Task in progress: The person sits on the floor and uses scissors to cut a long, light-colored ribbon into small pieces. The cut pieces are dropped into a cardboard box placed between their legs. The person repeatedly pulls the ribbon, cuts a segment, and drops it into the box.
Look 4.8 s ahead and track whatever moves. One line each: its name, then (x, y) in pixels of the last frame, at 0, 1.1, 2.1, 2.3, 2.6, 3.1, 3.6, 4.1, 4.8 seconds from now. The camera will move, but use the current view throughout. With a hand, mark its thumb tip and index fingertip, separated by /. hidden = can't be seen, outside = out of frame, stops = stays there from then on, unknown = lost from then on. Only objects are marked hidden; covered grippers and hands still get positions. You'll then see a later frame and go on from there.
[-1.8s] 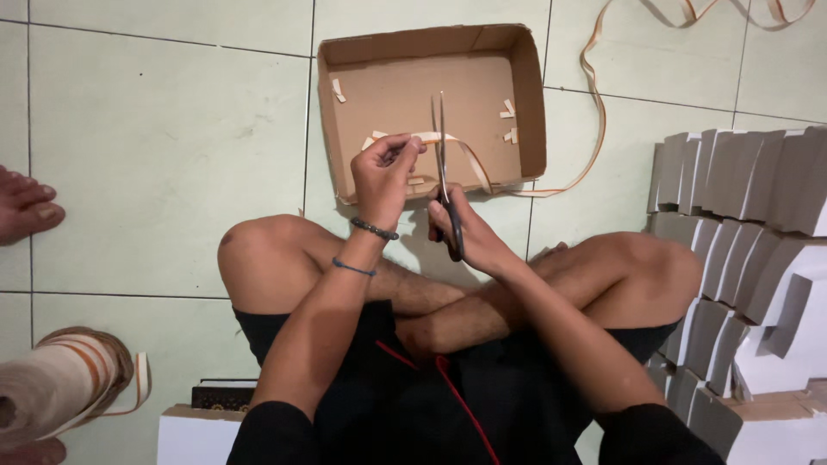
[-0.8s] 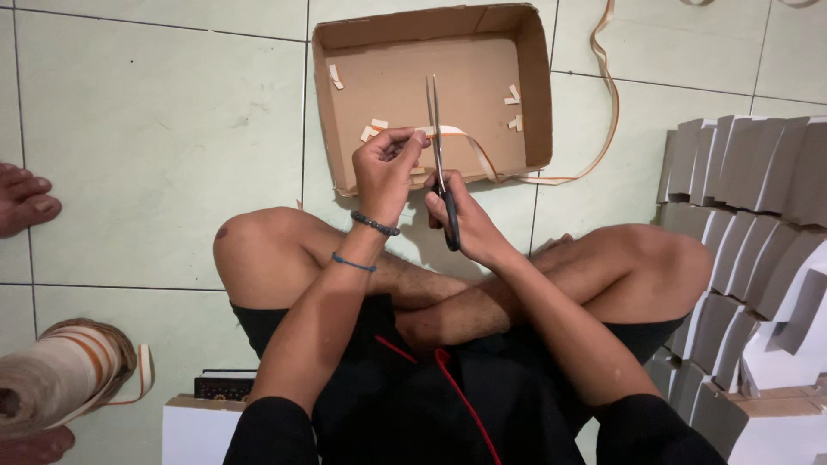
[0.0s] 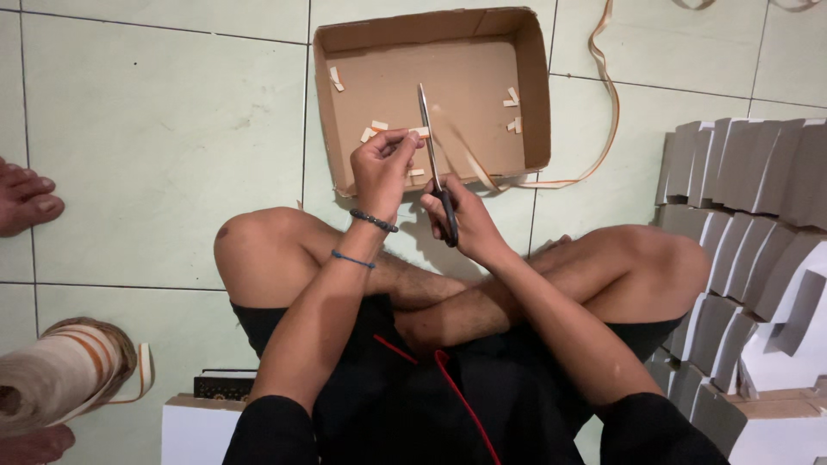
black-handled scissors: (435, 176) (480, 111) (467, 108) (467, 105) (431, 145) (464, 110) (472, 112) (469, 113) (466, 117)
long cream ribbon with orange edge: (614, 96) (610, 93) (598, 94) stops
small cream ribbon piece: (420, 133) (410, 132) (440, 143) stops
left hand: (416, 135)/(415, 131) (409, 136)/(400, 126) (440, 146)/(434, 129) (441, 147)/(439, 132) (426, 153)/(430, 147) (435, 143)/(434, 131) (441, 148)/(440, 139) stops
right hand: (422, 196)/(423, 196) (461, 144)/(479, 129) (445, 153)/(463, 115) (446, 144)/(469, 114) (449, 156)/(448, 130) (440, 153)/(460, 119) (445, 155)/(458, 119) stops

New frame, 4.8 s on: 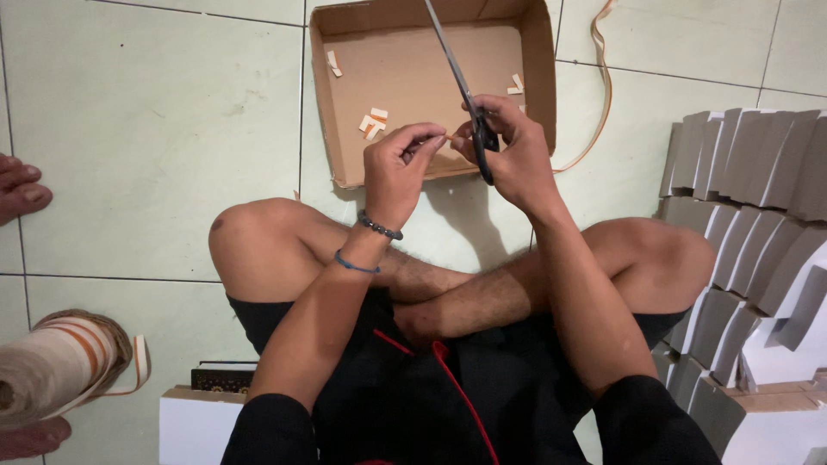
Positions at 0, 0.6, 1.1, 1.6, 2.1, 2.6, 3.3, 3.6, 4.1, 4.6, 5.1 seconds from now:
black-handled scissors: (470, 106) (456, 204) (432, 192) (429, 175) (431, 172) (432, 171) (438, 166) (480, 104) (458, 109) (448, 118) (436, 122)
small cream ribbon piece: (446, 136) (420, 121) (415, 125) (417, 129) (419, 128) (419, 126) (415, 130) (412, 118) (399, 113) stops
left hand: (441, 136)/(445, 130) (409, 118)/(410, 113) (402, 120)/(402, 117) (406, 127)/(407, 122) (407, 127)/(407, 122) (408, 126)/(408, 120) (403, 127)/(404, 122) (408, 137)/(406, 113) (415, 135)/(413, 126) (424, 134)/(421, 128) (422, 137)/(421, 131)
right hand: (455, 144)/(463, 106) (427, 235)/(436, 197) (415, 212)/(418, 202) (410, 196)/(412, 187) (414, 191)/(414, 184) (414, 192)/(416, 187) (420, 192)/(428, 185) (457, 137)/(485, 118) (441, 149)/(457, 119) (446, 160)/(452, 130) (445, 167)/(450, 137)

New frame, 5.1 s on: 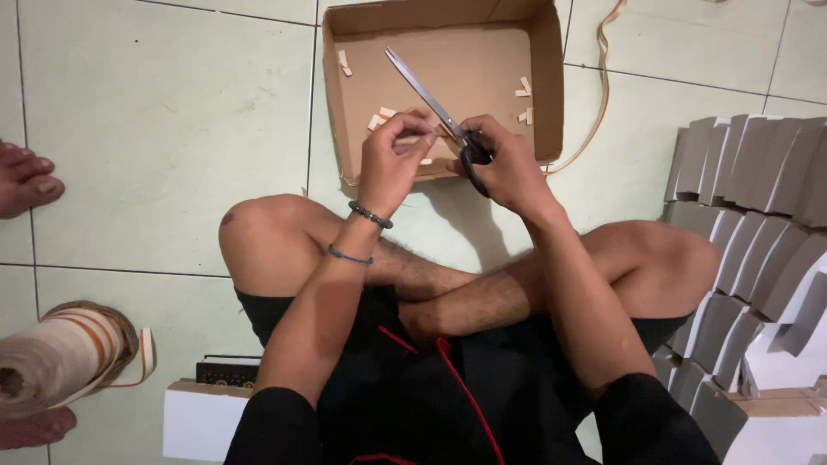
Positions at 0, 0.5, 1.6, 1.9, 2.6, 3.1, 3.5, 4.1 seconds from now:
black-handled scissors: (446, 121) (472, 107) (476, 98) (477, 94) (480, 85) (479, 86) (478, 86) (472, 89)
long cream ribbon with orange edge: (606, 87) (606, 84) (608, 85) (607, 80) (601, 61) stops
left hand: (432, 136)/(431, 130) (441, 139)/(438, 116) (444, 137)/(448, 122) (442, 135)/(448, 121) (444, 122)/(447, 111) (444, 124)/(447, 117) (447, 126)/(450, 113) (445, 128)/(451, 122)
right hand: (453, 167)/(459, 137) (449, 154)/(461, 117) (455, 134)/(479, 105) (453, 131)/(477, 100) stops

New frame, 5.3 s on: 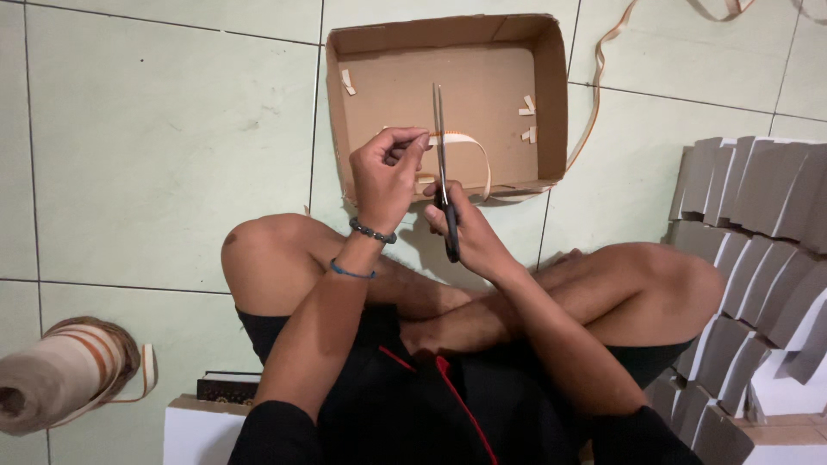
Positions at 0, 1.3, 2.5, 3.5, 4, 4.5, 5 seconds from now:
black-handled scissors: (445, 183) (447, 181) (444, 181) (470, 135) (466, 126) (459, 129) (480, 109)
long cream ribbon with orange edge: (597, 98) (598, 99) (603, 103) (612, 77) (612, 89) stops
small cream ribbon piece: hidden hidden (437, 147) (434, 142) (467, 101) stops
left hand: (424, 137)/(426, 132) (430, 139)/(433, 134) (428, 140)/(428, 134) (420, 141)/(425, 131) (426, 143)/(432, 137) (434, 149)/(439, 137) (439, 146)/(441, 136)
right hand: (424, 209)/(423, 195) (430, 206)/(428, 192) (427, 211)/(426, 206) (469, 175)/(479, 144) (454, 165)/(463, 136) (446, 173)/(453, 140) (451, 148)/(475, 114)

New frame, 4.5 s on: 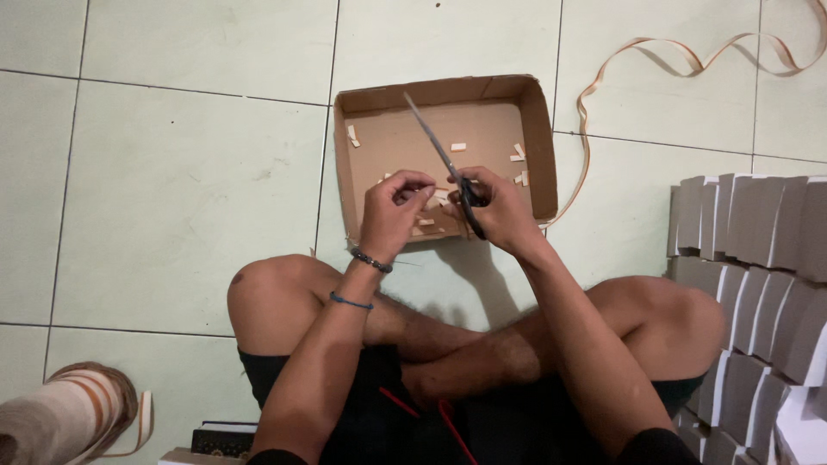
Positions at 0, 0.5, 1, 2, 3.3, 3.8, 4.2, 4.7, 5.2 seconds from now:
black-handled scissors: (452, 172) (469, 153) (464, 162) (473, 147) (458, 159) (462, 155) (462, 157) (458, 160) (517, 154)
right hand: (442, 211)/(447, 182) (444, 188)/(465, 158) (447, 186)/(470, 162) (447, 184)/(468, 151) (447, 191)/(457, 162) (447, 191)/(457, 159) (448, 192)/(458, 160) (447, 195)/(453, 165) (475, 192)/(485, 168)

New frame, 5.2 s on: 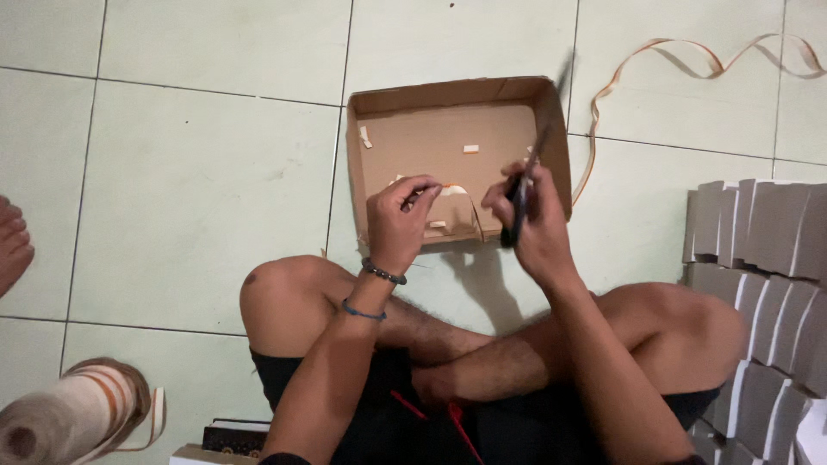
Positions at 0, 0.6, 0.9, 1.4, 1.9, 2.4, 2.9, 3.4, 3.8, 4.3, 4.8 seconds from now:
black-handled scissors: (534, 158) (457, 253) (449, 239) (448, 238) (449, 234) (485, 196) (468, 197) (463, 189) (482, 165) (506, 155) (494, 158)
small cream ribbon piece: hidden hidden hidden hidden (434, 196) (431, 203) (436, 201) (444, 207) (443, 200) (455, 194) (456, 201)
left hand: (435, 185)/(440, 183) (424, 191)/(426, 185) (429, 198)/(431, 190) (426, 195)/(431, 189) (426, 194)/(429, 187) (424, 203)/(399, 160) (429, 198)/(426, 179) (457, 219)/(454, 181) (454, 208)/(453, 186) (442, 198)/(449, 187) (453, 201)/(454, 186)
right hand: (490, 196)/(500, 172) (443, 277)/(444, 263) (437, 260)/(433, 252) (438, 258)/(429, 253) (437, 257)/(432, 255) (456, 230)/(482, 211) (459, 241)/(467, 211) (465, 234)/(462, 199) (453, 218)/(469, 177) (464, 198)/(488, 168) (461, 204)/(481, 174)

